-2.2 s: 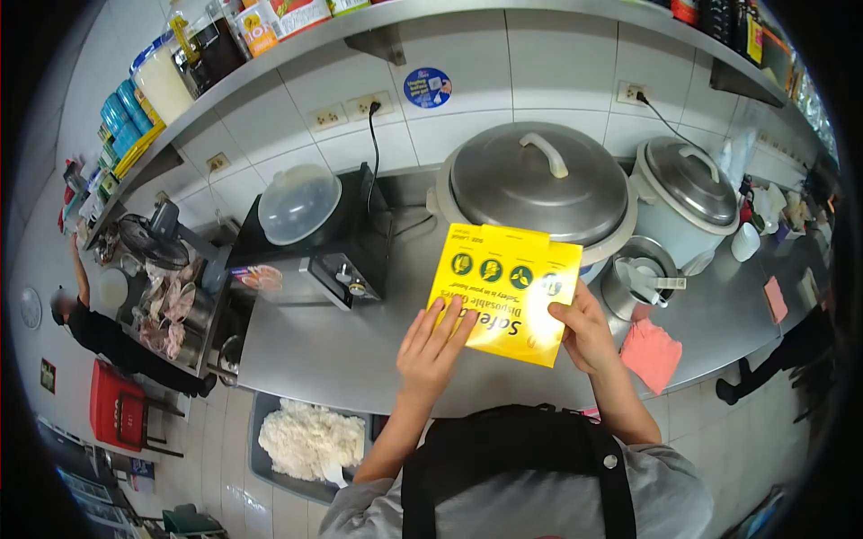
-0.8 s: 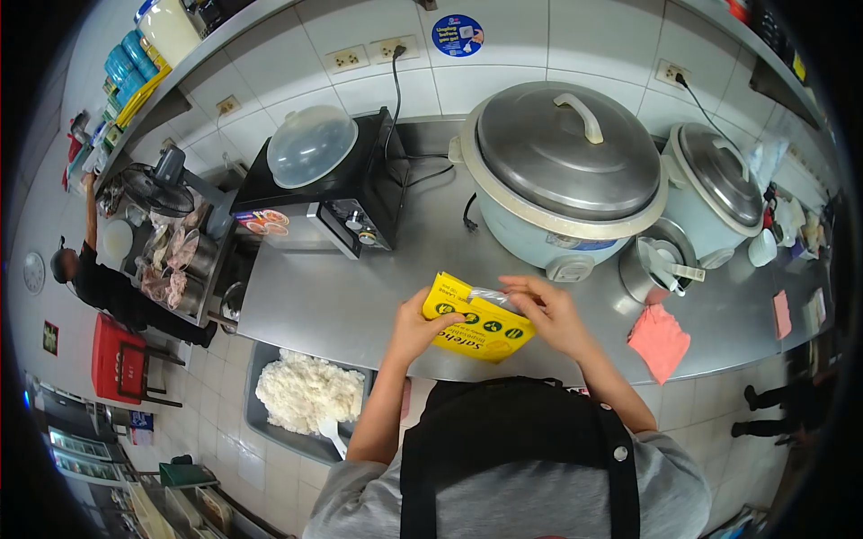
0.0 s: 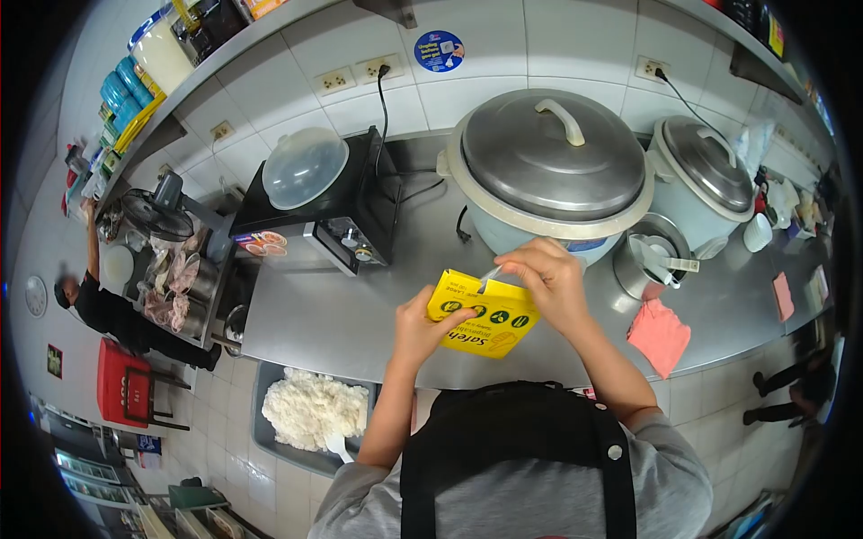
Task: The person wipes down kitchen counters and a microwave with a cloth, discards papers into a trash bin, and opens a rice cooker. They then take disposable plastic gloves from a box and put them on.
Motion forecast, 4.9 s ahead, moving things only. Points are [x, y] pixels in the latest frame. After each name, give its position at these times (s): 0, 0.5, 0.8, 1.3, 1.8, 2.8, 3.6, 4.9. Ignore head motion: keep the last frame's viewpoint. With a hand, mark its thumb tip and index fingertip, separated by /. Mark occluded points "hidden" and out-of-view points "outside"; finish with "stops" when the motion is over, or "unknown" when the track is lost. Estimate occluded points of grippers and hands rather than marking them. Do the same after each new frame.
yellow disposable glove box: [483, 317] [518, 305] [544, 263] outside outside stops
clear plastic glove: [491, 275] [544, 272] [739, 285] [639, 299] [587, 298] [450, 357] [358, 434] [420, 427]
left hand: [468, 307]/[448, 296] [514, 301]/[485, 286] [510, 254]/[489, 233] outside [553, 292]/[525, 244] [494, 380]/[476, 332] [353, 441]/[348, 426] [413, 418]/[423, 415]
right hand: [512, 263]/[508, 253] [569, 243]/[567, 247] [780, 281]/[783, 277] [679, 284]/[683, 276] [600, 270]/[582, 259] [494, 364]/[499, 346] [357, 431]/[367, 431] [493, 444]/[494, 441]

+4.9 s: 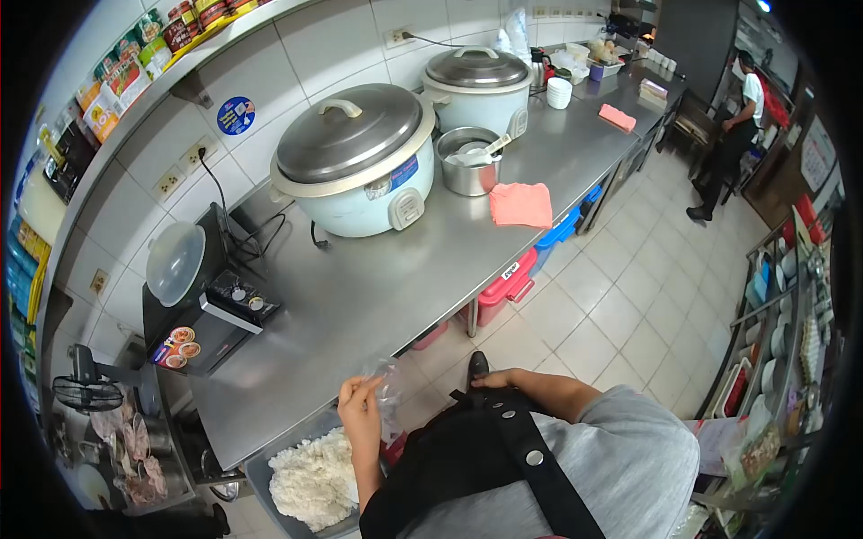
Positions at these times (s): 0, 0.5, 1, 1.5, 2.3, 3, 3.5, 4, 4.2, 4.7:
clear plastic glove: [383, 391] [377, 385] [362, 376] [343, 330] [377, 358] [381, 361] [379, 362] [373, 357] [368, 360] [366, 338]
left hand: [371, 386]/[376, 377] [371, 390]/[369, 378] [355, 386]/[354, 364] [369, 359]/[359, 327] [392, 377]/[389, 342] [415, 392]/[416, 353] [412, 388]/[419, 351] [420, 388]/[423, 352] [425, 389]/[431, 350] [429, 386]/[433, 347]
right hand: [471, 386]/[473, 387] [470, 367]/[481, 371] [443, 377]/[438, 372] [391, 366]/[363, 338] [399, 346]/[396, 340] [399, 337]/[388, 348] [399, 330]/[377, 347] [396, 330]/[377, 347] [395, 328]/[362, 350] [388, 310]/[362, 309]

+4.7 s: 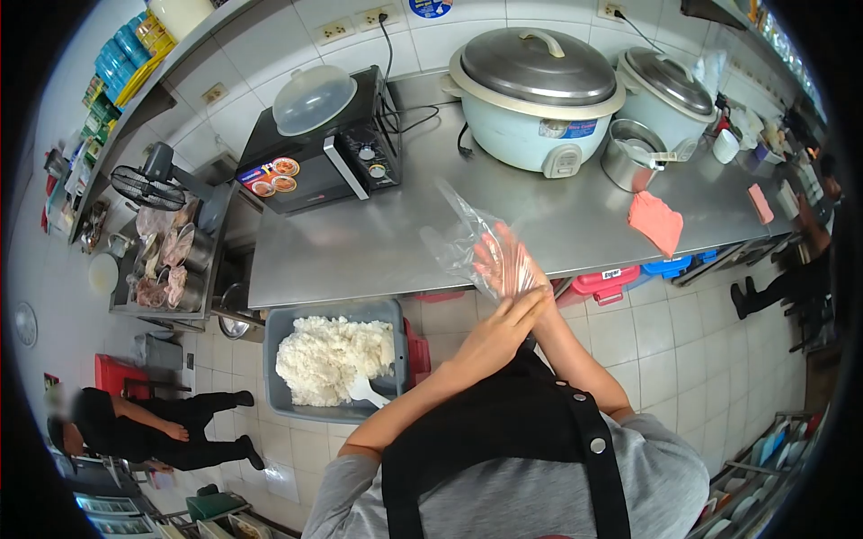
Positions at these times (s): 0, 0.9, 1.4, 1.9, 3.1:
clear plastic glove: [485, 251] [485, 268] [479, 294] [466, 306] [481, 259]
left hand: [516, 327]/[544, 292] [512, 324]/[539, 291] [505, 334]/[526, 299] [511, 339]/[538, 299] [518, 295]/[512, 272]
right hand: [520, 237]/[491, 224] [504, 240]/[474, 246] [506, 270]/[477, 278] [484, 263]/[444, 275] [517, 221]/[468, 230]

